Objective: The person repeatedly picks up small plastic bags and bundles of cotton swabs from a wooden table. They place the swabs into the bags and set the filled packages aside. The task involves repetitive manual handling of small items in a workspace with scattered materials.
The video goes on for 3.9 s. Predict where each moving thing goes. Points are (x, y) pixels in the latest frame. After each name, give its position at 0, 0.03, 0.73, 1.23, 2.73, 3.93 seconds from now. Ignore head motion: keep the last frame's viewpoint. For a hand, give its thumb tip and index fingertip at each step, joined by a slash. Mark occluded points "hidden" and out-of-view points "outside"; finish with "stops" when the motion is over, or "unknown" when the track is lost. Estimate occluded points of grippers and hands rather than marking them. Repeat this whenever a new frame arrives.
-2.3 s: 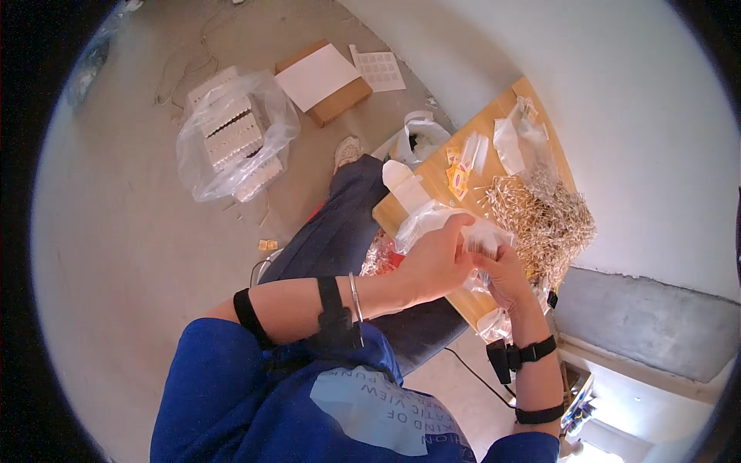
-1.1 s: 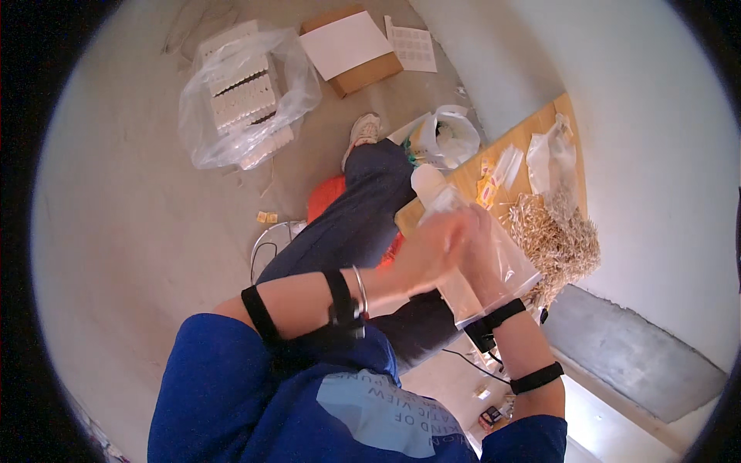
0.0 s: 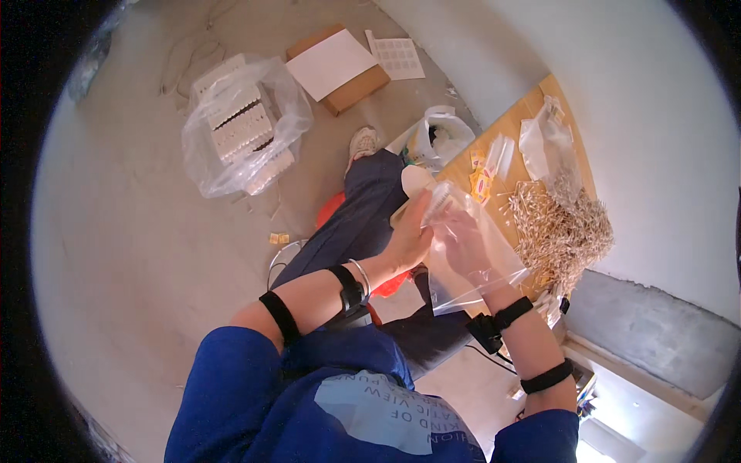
large clear zip bag: (469, 249) (469, 249) (465, 243) (466, 243) (467, 217) (442, 198)
bunch of cotton swab packets: (441, 208) (442, 208) (444, 207) (446, 208) (486, 222) (463, 218)
left hand: (428, 228)/(426, 193) (428, 227)/(426, 193) (427, 221)/(431, 188) (421, 224)/(430, 184) (454, 234)/(458, 226) (439, 215)/(449, 203)
right hand: (438, 232)/(431, 220) (437, 231)/(431, 220) (446, 220)/(450, 207) (450, 208)/(455, 200) (473, 255)/(495, 242) (465, 232)/(479, 219)

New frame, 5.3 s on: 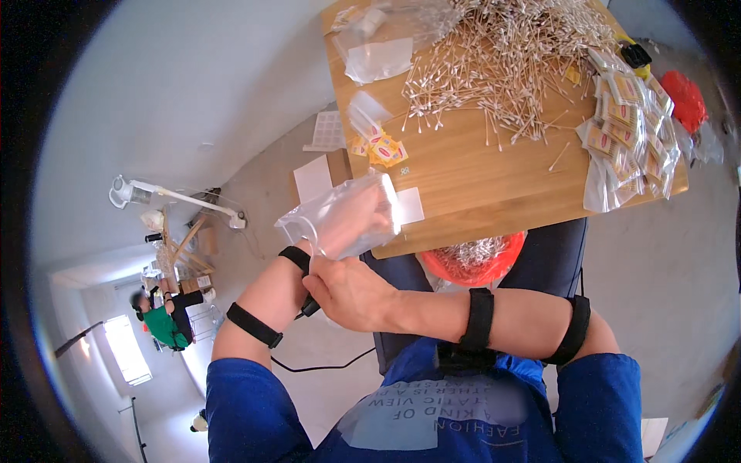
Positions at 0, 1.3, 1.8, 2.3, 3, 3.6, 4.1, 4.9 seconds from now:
large clear zip bag: (344, 216) (337, 216) (329, 217) (329, 217) (329, 217) (329, 217) (329, 217) (326, 225)
bunch of cotton swab packets: hidden (615, 100) (612, 98) (610, 103) (533, 164) (499, 195) (491, 196) (474, 199)
left hand: (385, 219)/(380, 205) (332, 247)/(337, 217) (311, 269)/(304, 235) (280, 266)/(271, 248) (275, 255)/(268, 243) (304, 261)/(299, 250) (290, 242)/(294, 229) (271, 225)/(282, 217)
right hand: (310, 280)/(322, 282) (606, 133)/(629, 76) (613, 138)/(618, 81) (609, 137)/(616, 94) (525, 182)/(552, 165) (521, 210)/(506, 159) (508, 212)/(480, 175) (486, 217)/(484, 180)

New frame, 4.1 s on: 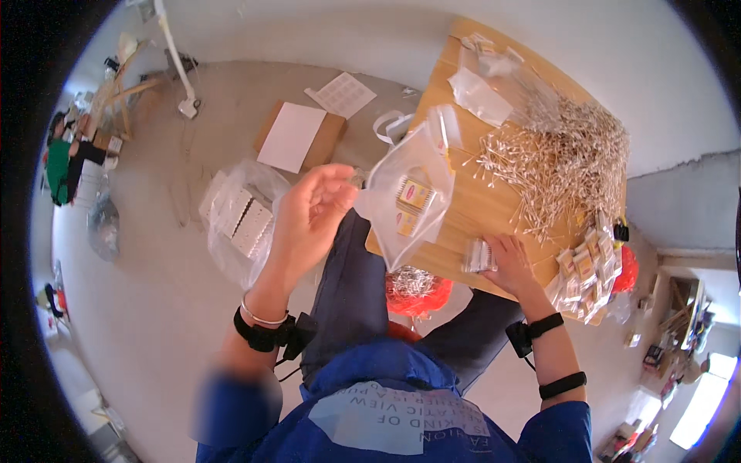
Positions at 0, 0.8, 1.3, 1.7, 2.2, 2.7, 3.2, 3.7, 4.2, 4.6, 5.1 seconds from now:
large clear zip bag: (408, 194) (361, 191) (376, 192) (409, 201) (404, 206) (431, 206) (422, 195) (444, 199) (451, 201) (451, 199) (462, 199)
bunch of cotton swab packets: (480, 255) (472, 250) (470, 246) (482, 245) (426, 146) (449, 186) (416, 198) stops
left hand: (349, 188)/(348, 175) (308, 147)/(313, 147) (313, 138)/(309, 140) (356, 154)/(350, 150) (391, 171)/(387, 174) (416, 173)/(408, 172) (459, 211)/(457, 203) (468, 249)/(455, 252) (480, 263)/(482, 282) (478, 266)/(477, 288) (404, 254)/(400, 239)
right hand: (485, 273)/(487, 236) (472, 268)/(490, 242) (472, 264)/(488, 245) (478, 262)/(494, 245) (414, 189)/(404, 163) (431, 221)/(439, 200) (412, 218)/(403, 184) (417, 198)/(419, 184) (412, 201)/(420, 174) (417, 201)/(421, 173) (432, 209)/(420, 183)

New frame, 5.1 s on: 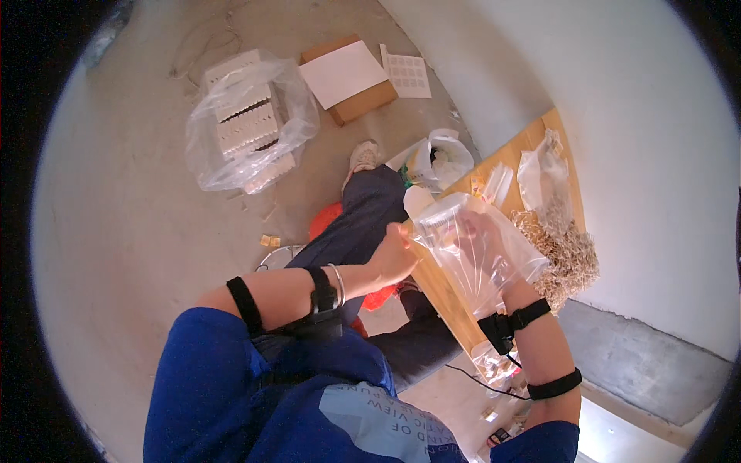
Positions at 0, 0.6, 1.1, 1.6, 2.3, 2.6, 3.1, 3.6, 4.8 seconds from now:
large clear zip bag: (477, 247) (474, 249) (477, 246) (485, 249) (527, 263) (514, 248) (502, 247) (502, 247) (506, 261)
left hand: (413, 262)/(412, 245) (436, 248)/(422, 229) (458, 282)/(460, 264) (452, 274)/(459, 263) (485, 256)/(488, 253) (444, 234)/(445, 233) (433, 225)/(439, 220) (438, 218)/(445, 213) (511, 242)/(522, 230)
right hand: (456, 240)/(460, 215) (453, 226)/(448, 221) (448, 233)/(449, 221) (453, 237)/(453, 233) (493, 268)/(480, 277) (486, 261)/(478, 269) (483, 253)/(480, 251) (495, 238)/(495, 240) (489, 329)/(508, 327)

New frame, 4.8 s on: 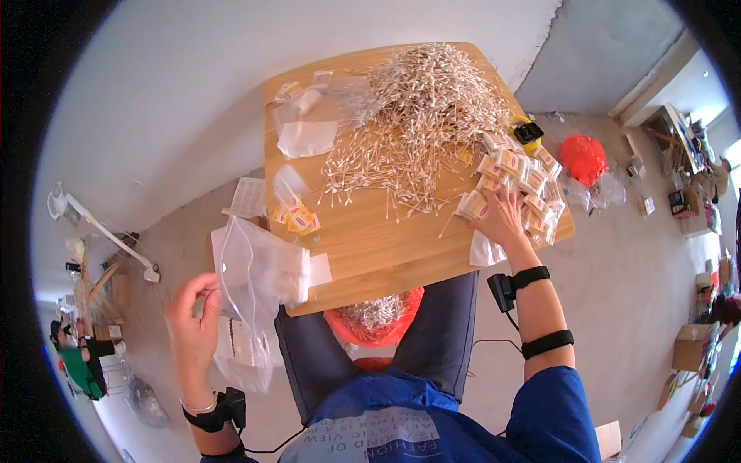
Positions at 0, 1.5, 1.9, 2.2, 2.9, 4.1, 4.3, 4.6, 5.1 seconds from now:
large clear zip bag: (261, 272) (282, 257) (253, 268) (256, 266) (270, 278) (306, 253) (315, 249) (315, 249) (312, 261)
bunch of cotton swab packets: (498, 203) (386, 258) (384, 252) (248, 241) hidden (301, 259) (297, 265) (298, 265) (288, 276)
left hand: (214, 293)/(210, 278) (294, 316)/(291, 311) (234, 281)/(230, 278) (245, 273)/(240, 270) (256, 268)/(259, 268) (286, 294)/(264, 285) (311, 293)/(286, 279) (309, 293)/(283, 278) (297, 299)/(279, 281)
right hand: (476, 221)/(488, 193) (400, 265)/(373, 235) (390, 272)/(388, 245) (246, 265)/(248, 224) (276, 271)/(288, 266) (311, 267)/(292, 246) (297, 263)/(289, 252) (289, 249)/(291, 252) (293, 269)/(294, 261)

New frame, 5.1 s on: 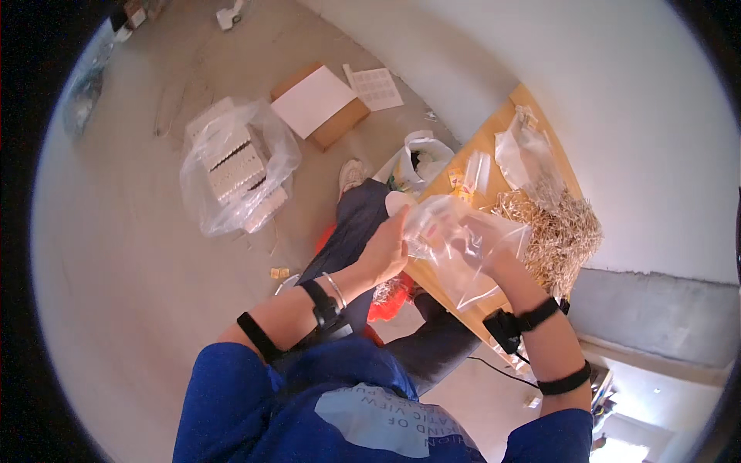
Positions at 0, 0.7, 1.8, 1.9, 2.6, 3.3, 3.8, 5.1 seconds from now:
large clear zip bag: (463, 245) (456, 233) (459, 226) (457, 225) (452, 231) (455, 235) (424, 218) (449, 211)
bunch of cotton swab packets: (435, 229) (460, 226) (429, 227) (425, 226) (430, 227) (436, 229) (439, 231) hidden
left hand: (402, 240)/(405, 210) (447, 246)/(449, 240) (437, 221)/(432, 215) (431, 218)/(434, 212) (425, 218)/(445, 204) (432, 218)/(450, 206) (437, 222)/(456, 211) (443, 243)/(447, 233)
right hand: (453, 235)/(454, 229) (467, 266)/(454, 277) (459, 256)/(458, 255) (458, 258)/(458, 258) (440, 271)/(439, 270) (446, 277)/(439, 271) (447, 226)/(463, 208) (480, 247)/(492, 239)

